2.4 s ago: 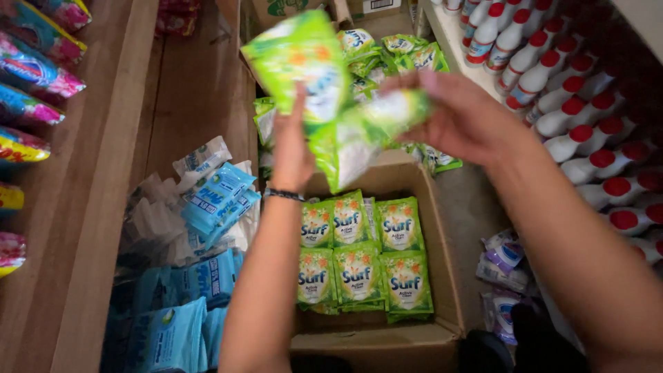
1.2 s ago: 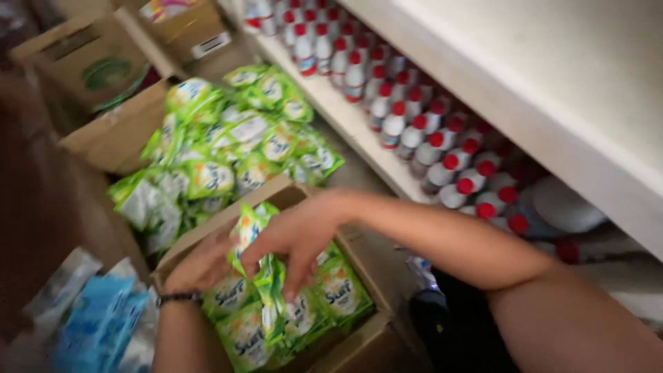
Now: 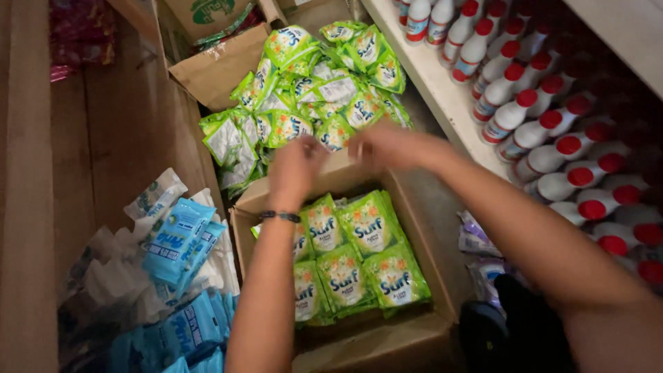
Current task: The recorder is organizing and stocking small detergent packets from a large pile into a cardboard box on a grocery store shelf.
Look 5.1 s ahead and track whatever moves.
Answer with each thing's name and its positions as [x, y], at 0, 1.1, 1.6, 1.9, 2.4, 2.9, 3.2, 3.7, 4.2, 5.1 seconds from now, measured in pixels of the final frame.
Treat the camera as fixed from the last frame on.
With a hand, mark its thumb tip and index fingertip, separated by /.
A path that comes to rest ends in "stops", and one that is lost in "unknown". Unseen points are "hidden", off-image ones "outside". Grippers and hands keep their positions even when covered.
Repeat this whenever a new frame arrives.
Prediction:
green Surf detergent sachet strip: [334, 135] [323, 129] [288, 58] [194, 94] [248, 109] outside [290, 3] [259, 68] [231, 81] [202, 118]
left hand: [328, 157]/[322, 156] [315, 129]/[309, 129] [242, 8]/[252, 19] [116, 6]/[132, 17] [186, 43]/[198, 46] [328, 89]/[290, 1] [376, 85]/[313, 15] [242, 47]/[222, 18] [190, 19]/outside [167, 78]/[132, 54]
right hand: [369, 161]/[359, 159] [345, 140]/[346, 132] [331, 54]/[319, 50] [297, 116]/[283, 60] [311, 68]/[286, 27] outside [347, 35]/outside [314, 61]/outside [305, 113]/[288, 78] [345, 110]/[315, 89]

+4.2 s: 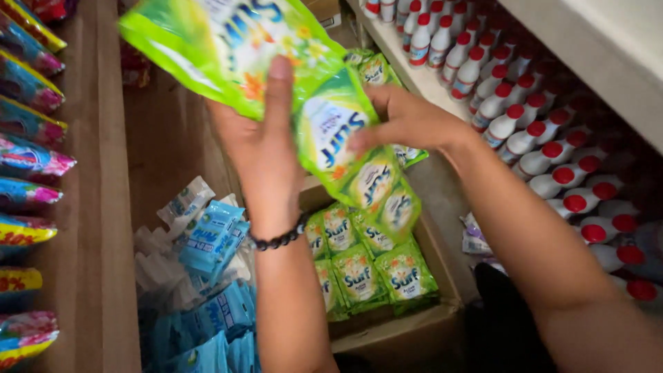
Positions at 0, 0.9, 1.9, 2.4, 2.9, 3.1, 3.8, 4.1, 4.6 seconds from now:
green Surf detergent sachet strip: [316, 109] [284, 135] [324, 163] [339, 257] [355, 274] stops
green Surf detergent sachet strip: [304, 153] [304, 153] [304, 153] [304, 153] [304, 153] [304, 153] [304, 153] [307, 145] [305, 114]
left hand: [285, 68]/[248, 44] [243, 108]/[215, 90] [308, 163]/[349, 169] [327, 222]/[325, 209] [331, 222]/[317, 214] [308, 167]/[307, 170] [306, 170]/[315, 176] [312, 163]/[318, 168] [301, 134]/[301, 132]
right hand: [350, 135]/[336, 109] [389, 131]/[361, 117] [352, 149]/[340, 136] [386, 296]/[369, 290] [382, 287]/[362, 270] [352, 202]/[343, 195] [344, 176]/[336, 157] [340, 183]/[327, 163] [356, 127]/[350, 131]

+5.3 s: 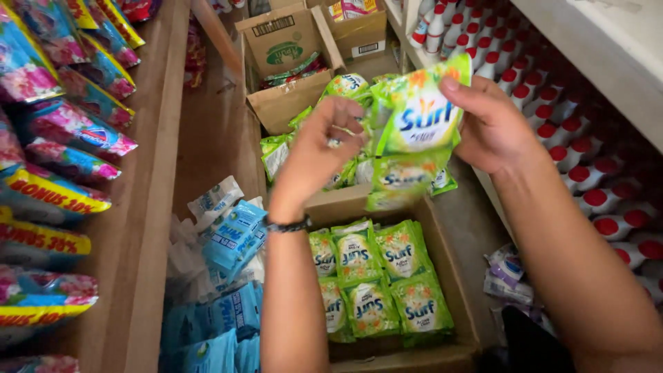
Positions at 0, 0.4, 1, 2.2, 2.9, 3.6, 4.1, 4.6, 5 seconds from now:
green Surf detergent sachet strip: [414, 130] [413, 145] [365, 138] [297, 144] [347, 108] [384, 130] [357, 205] [410, 266] [414, 269]
left hand: [367, 142]/[369, 118] [375, 139]/[382, 127] [317, 95]/[322, 54] [259, 85]/[238, 65] [342, 104]/[327, 78] [326, 116]/[369, 101] [336, 173]/[345, 168] [396, 236]/[386, 213] [377, 182]/[373, 182]
right hand: [450, 80]/[419, 90] [479, 62]/[438, 82] [376, 131]/[377, 102] [376, 247]/[363, 239] [408, 108]/[402, 77] [407, 95]/[399, 83] [398, 237]/[382, 221] [455, 277]/[427, 272] [415, 219]/[414, 216]

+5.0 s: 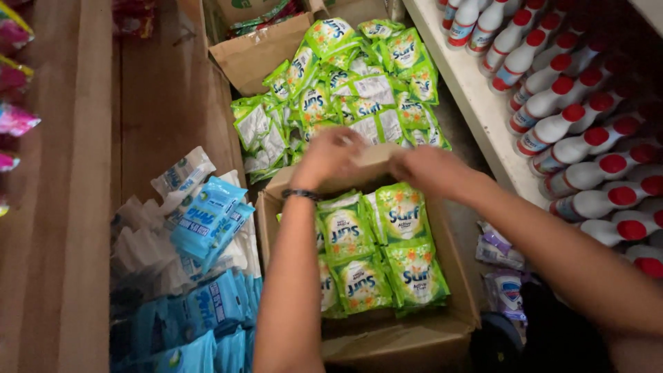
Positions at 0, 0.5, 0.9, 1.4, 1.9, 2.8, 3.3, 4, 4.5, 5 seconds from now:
green Surf detergent sachet strip: [318, 137] [318, 137] [318, 137] [318, 137] [324, 142] [331, 107] [343, 59] [460, 58] [361, 127] [354, 122]
left hand: [361, 145]/[357, 145] [321, 150]/[315, 146] [318, 159]/[313, 150] [321, 146]/[309, 147] [310, 127]/[308, 132] [324, 126]/[320, 127] [283, 64]/[284, 38] [374, 96]/[388, 72] [287, 44]/[323, 15] [321, 47]/[304, 8]
right hand: [404, 184]/[403, 180] [355, 169]/[370, 173] [360, 165]/[371, 164] [361, 175]/[359, 166] [352, 167]/[351, 152] [340, 136]/[351, 111] [351, 51]/[344, 25] outside [372, 78]/[377, 41] [369, 77]/[349, 80]

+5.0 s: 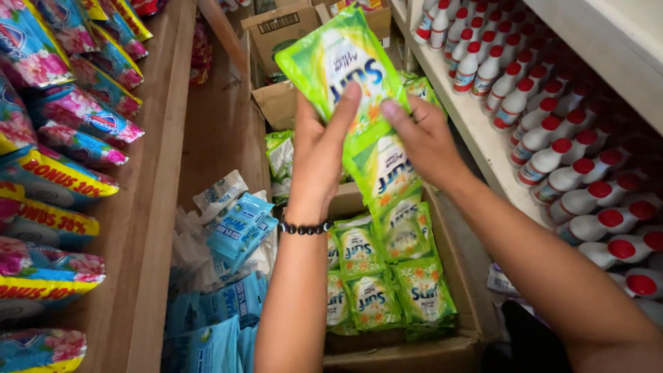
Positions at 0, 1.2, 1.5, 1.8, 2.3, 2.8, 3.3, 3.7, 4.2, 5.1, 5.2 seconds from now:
green Surf detergent sachet strip: [368, 130] [316, 129] [376, 117] [390, 127] [359, 180] [356, 264] [363, 265] [372, 264] stops
left hand: [349, 89]/[339, 66] [257, 94]/[234, 74] [349, 116]/[334, 83] [366, 144]/[366, 100] [336, 190]/[359, 185] [345, 230]/[345, 215] [356, 230]/[345, 213] [346, 202]/[338, 199] [347, 192]/[339, 190] [349, 181]/[348, 183] [349, 181]/[349, 184]
right hand: [383, 111]/[368, 114] [421, 134]/[399, 120] [403, 95]/[399, 73] [415, 97]/[408, 82] [377, 185]/[369, 153] [414, 326]/[383, 304] [381, 257]/[366, 238] [374, 236]/[373, 231] [387, 179]/[381, 176] [379, 210]/[375, 204] [376, 210]/[372, 201]

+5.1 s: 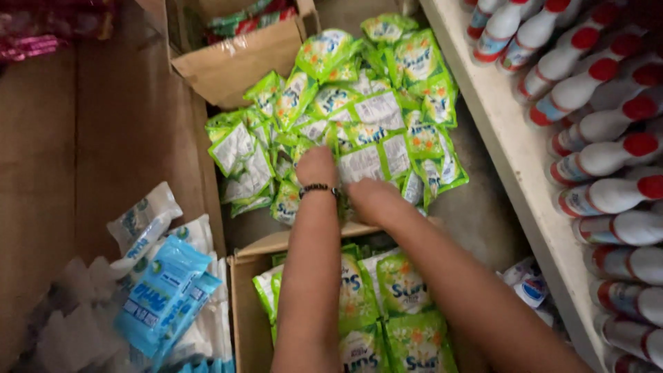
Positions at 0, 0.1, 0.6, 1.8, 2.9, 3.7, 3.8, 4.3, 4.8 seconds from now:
green Surf detergent sachet strip: [316, 143] [318, 143] [277, 147] [419, 255] outside [417, 294] [343, 242] [87, 236] [239, 246]
left hand: [324, 158]/[323, 159] [323, 158]/[324, 162] [270, 146]/[268, 132] [347, 155]/[348, 126] [125, 38]/outside [399, 117]/[352, 17] [267, 70]/outside outside [225, 77]/[220, 29]
right hand: [361, 210]/[356, 199] [357, 210]/[352, 196] [357, 146]/[351, 125] [562, 112]/[486, 99] [390, 144]/outside [447, 79]/[469, 2] [380, 157]/[392, 110] [386, 259]/[365, 233] [452, 234]/[384, 150]

